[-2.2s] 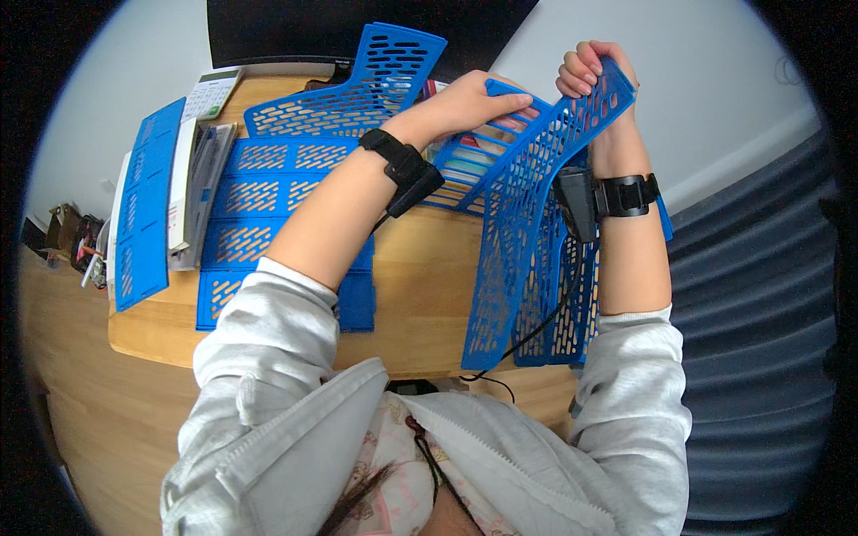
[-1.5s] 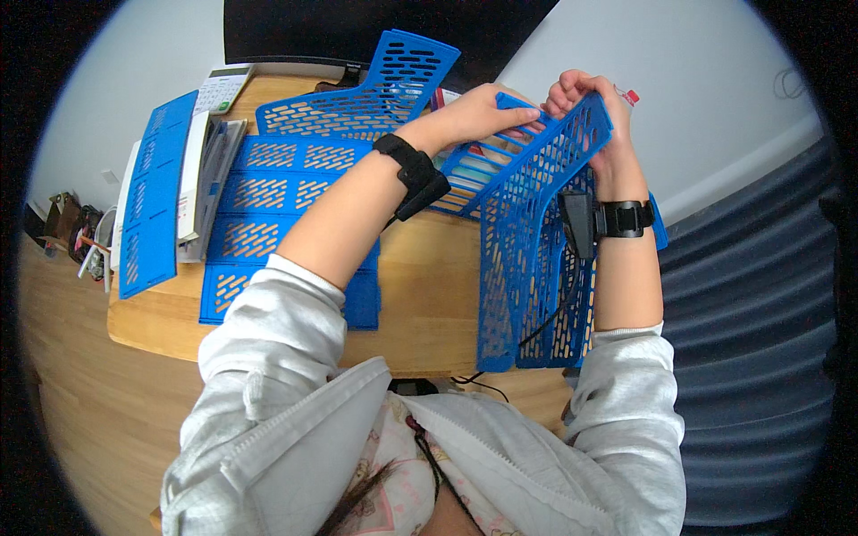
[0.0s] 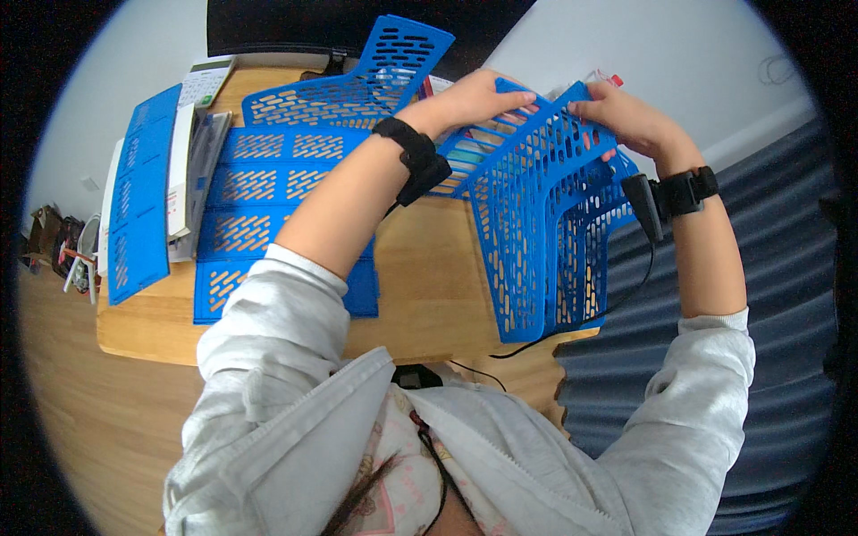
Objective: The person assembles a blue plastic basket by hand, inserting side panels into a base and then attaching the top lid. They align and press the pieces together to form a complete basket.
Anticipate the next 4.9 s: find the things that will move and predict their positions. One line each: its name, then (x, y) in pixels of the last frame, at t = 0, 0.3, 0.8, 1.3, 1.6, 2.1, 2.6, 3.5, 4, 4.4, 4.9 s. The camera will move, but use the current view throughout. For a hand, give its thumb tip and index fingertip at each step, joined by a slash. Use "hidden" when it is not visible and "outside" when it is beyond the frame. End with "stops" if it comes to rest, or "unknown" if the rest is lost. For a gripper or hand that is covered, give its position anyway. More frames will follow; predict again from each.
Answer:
blue L-shaped perforated side panel: (520, 201) (520, 200) (525, 201) (519, 207) (502, 212) (498, 206) (485, 199) stops
blue L-shaped perforated side panel: (362, 88) (362, 88) (362, 88) (362, 88) (362, 88) (362, 88) (362, 88) (355, 96) (374, 90) (371, 69) (379, 71)
blue slotted basket frame with dividers: (579, 221) (576, 219) (576, 213) (572, 219) (558, 212) (561, 213) (541, 190) stops
left hand: (535, 100)/(537, 99) (542, 104)/(541, 108) (543, 109)/(551, 104) (544, 112)/(548, 114) (537, 106)/(535, 113) (528, 109)/(525, 105) (460, 83)/(456, 54) (327, 194)/(285, 139) (331, 195)/(285, 142) (331, 193)/(285, 136) (333, 194)/(287, 131)
right hand: (568, 106)/(569, 114) (562, 115)/(568, 119) (563, 127)/(567, 140) (548, 143)/(548, 149) (533, 143)/(529, 143) (520, 118)/(519, 136) (638, 125)/(612, 132) (424, 67)/(416, 44) (451, 47)/(451, 43) (443, 12)/(450, 11) (466, 15)/(472, 13)

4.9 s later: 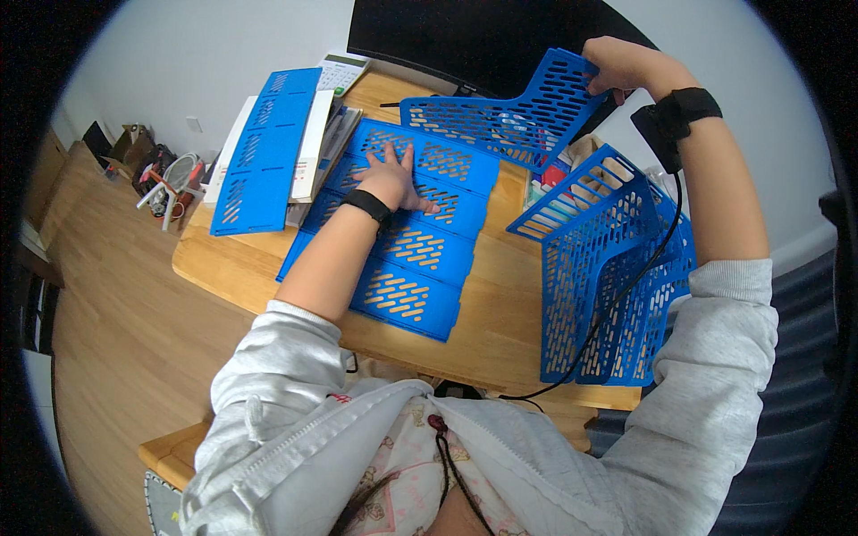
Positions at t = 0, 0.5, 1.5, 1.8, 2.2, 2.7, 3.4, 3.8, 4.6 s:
blue L-shaped perforated side panel: (513, 122) (513, 129) (510, 129) (508, 115) (565, 122) (642, 110) (658, 243) (636, 245) (677, 238)
left hand: (436, 216)/(407, 147) (438, 215)/(405, 147) (440, 214)/(405, 151) (439, 199)/(400, 141) (438, 198)/(390, 143) (422, 209)/(380, 149) (565, 86)/(563, 78) (604, 153)/(598, 185) (590, 139)/(597, 139)
right hand: (588, 87)/(593, 85) (589, 99)/(589, 94) (571, 138)/(566, 126) (571, 107)/(567, 100) (631, 117)/(630, 113) (708, 96)/(703, 97) (788, 190)/(750, 134) (747, 168)/(686, 119) (777, 146)/(756, 147)

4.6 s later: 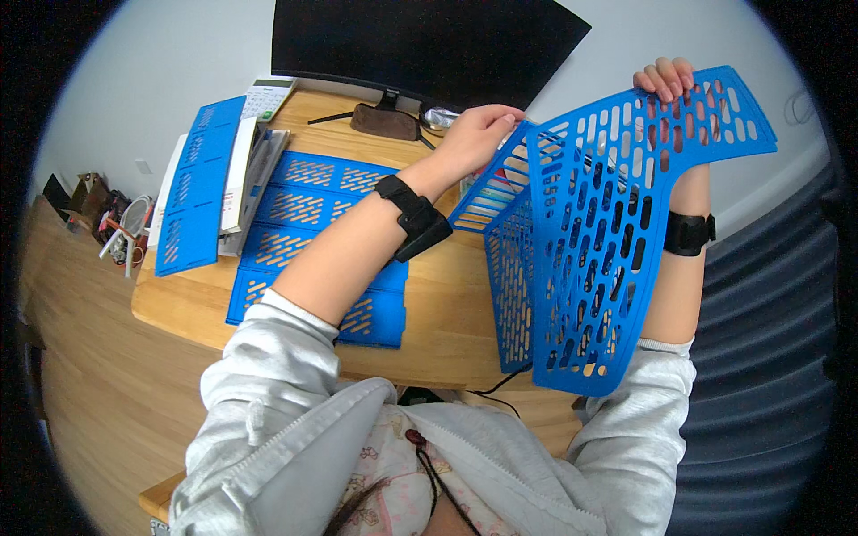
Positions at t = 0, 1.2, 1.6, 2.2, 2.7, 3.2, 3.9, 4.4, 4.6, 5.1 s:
blue L-shaped perforated side panel: (610, 201) (612, 183) (598, 172) (536, 195) (529, 199) (516, 205) (517, 218) (494, 235) (490, 234) (482, 237)
blue slotted basket frame with dividers: (563, 241) (552, 243) (555, 243) (585, 237) (597, 236) (591, 239) (588, 246) (572, 255) stops
left hand: (513, 118)/(522, 117) (521, 127)/(528, 127) (524, 129)/(529, 128) (530, 135)/(533, 132) (529, 135)/(532, 134) (530, 131)/(535, 131) (532, 133)/(535, 127) (537, 138)/(540, 133) stops
right hand: (716, 88)/(691, 93) (687, 56)/(665, 59) (643, 26)/(634, 39) (572, 69)/(561, 105) (605, 72)/(597, 76) (580, 104)/(574, 106) (560, 110)/(575, 100) (532, 154)/(551, 148) (536, 155)/(549, 155) (533, 163)/(536, 163)

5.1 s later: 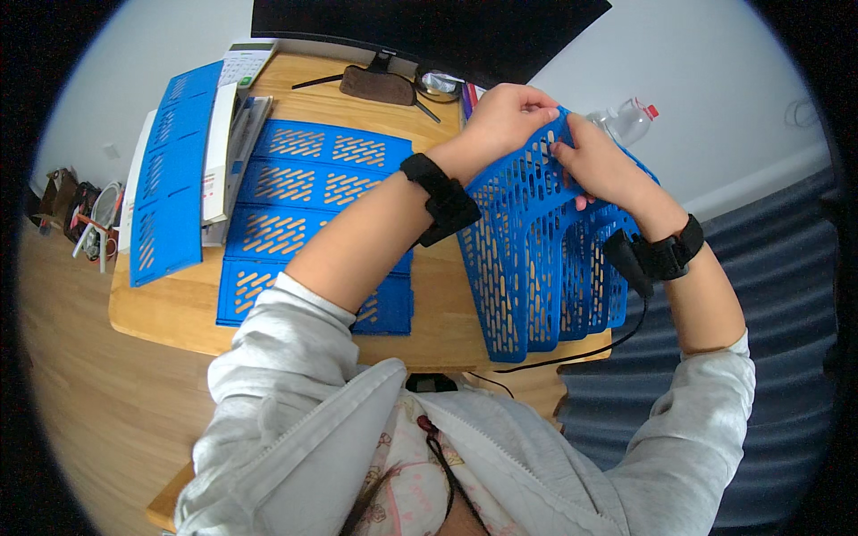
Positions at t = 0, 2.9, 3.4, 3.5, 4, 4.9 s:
long narrow blue lid panel: (173, 170) (173, 170) (136, 90) (133, 79) (512, 213) (567, 170)
left hand: (552, 112)/(550, 108) (192, 273)/(161, 192) (73, 242)/(83, 178) (65, 240)/(75, 174) (337, 344)/(378, 356) (400, 95)/(408, 67)
right hand: (554, 141)/(553, 139) (762, 325)/(770, 230) (737, 261)/(712, 171) (736, 257)/(709, 170) (670, 185)/(636, 157) (663, 221)/(651, 206)

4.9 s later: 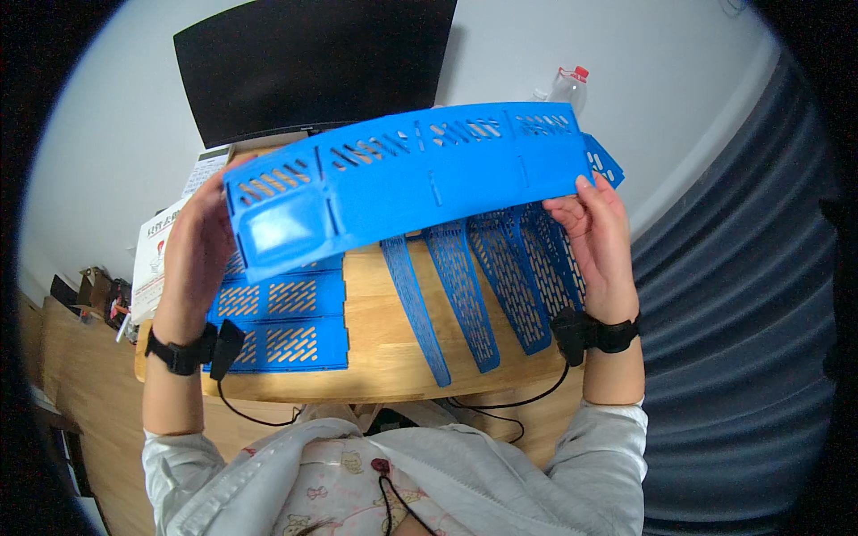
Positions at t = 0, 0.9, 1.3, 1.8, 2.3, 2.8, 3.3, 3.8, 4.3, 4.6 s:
blue L-shaped perforated side panel: (449, 255) (449, 255) (449, 255) (449, 255) (418, 226) (418, 225) (422, 224) (427, 229) stops
blue L-shaped perforated side panel: (404, 268) (404, 268) (404, 268) (388, 233) (384, 229) (383, 229) (385, 228) (388, 226) stops
long narrow blue lid panel: (416, 172) (496, 143) (511, 140) (503, 168) (521, 168) (523, 195) (521, 202) (516, 205) (509, 205) (504, 188)
blue slotted basket frame with dividers: (507, 248) (507, 248) (507, 248) (494, 233) (487, 223) (482, 224) (483, 228) (489, 231) stops
left hand: (224, 187)/(248, 157) (410, 106)/(412, 75) (388, 114)/(394, 93) (403, 126)/(411, 107) (408, 133)/(427, 116) (411, 137)/(422, 138) (407, 137)/(418, 141) (404, 131)/(413, 135) (398, 125)/(409, 143) (396, 127)/(409, 117)
right hand: (583, 174)/(568, 165) (488, 202)/(443, 86) (527, 190)/(479, 101) (516, 216)/(456, 152) (538, 221)/(485, 147) (544, 250)/(483, 188) (546, 256)/(480, 192) (547, 256)/(476, 191) (540, 247)/(470, 187) (533, 232)/(460, 170)

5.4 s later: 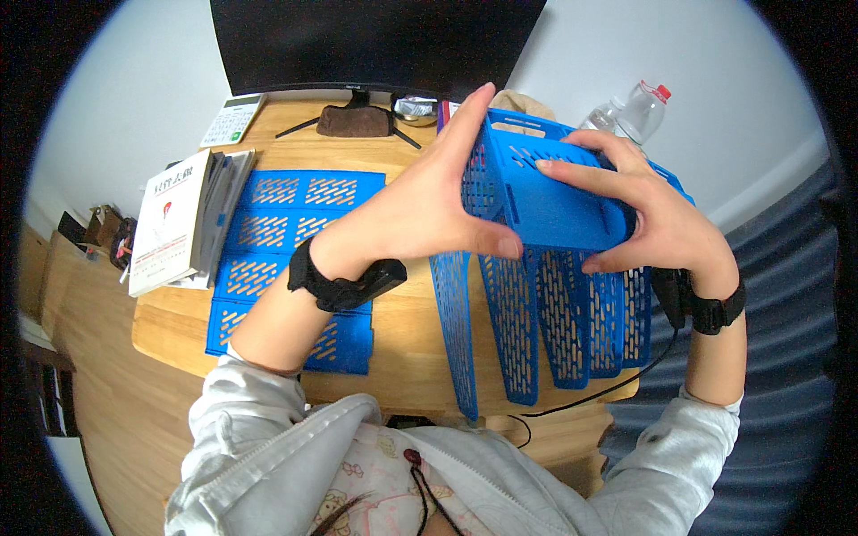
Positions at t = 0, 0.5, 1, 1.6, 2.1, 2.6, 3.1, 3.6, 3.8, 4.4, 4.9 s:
blue L-shaped perforated side panel: (509, 268) (510, 271) (512, 259) (514, 255) (514, 255) (505, 253) (498, 256) (495, 263) (496, 268) (492, 268) (490, 263)
blue L-shaped perforated side panel: (453, 261) (456, 262) (454, 250) (449, 244) (446, 241) stops
long narrow blue lid panel: (590, 201) (591, 198) (593, 192) (579, 185) (589, 196) (592, 201) (608, 211) (615, 237) (614, 245) (614, 253) (619, 246)
left hand: (478, 242)/(492, 87) (524, 254)/(495, 92) (490, 231)/(503, 111) (474, 222)/(489, 78) (473, 213)/(495, 76) (493, 208)/(507, 106) (488, 194)/(503, 123) (482, 199)/(504, 128) (487, 197)/(504, 127) (490, 200)/(505, 123) (478, 198)/(507, 126)
right hand: (590, 264)/(547, 173) (596, 259)/(545, 173) (618, 259)/(606, 142) (584, 245)/(584, 158) (604, 260)/(587, 169) (568, 253)/(558, 149) (516, 209)/(508, 164) (518, 242)/(517, 199) (517, 259)/(514, 213) (521, 260)/(508, 217) (529, 255)/(514, 209)

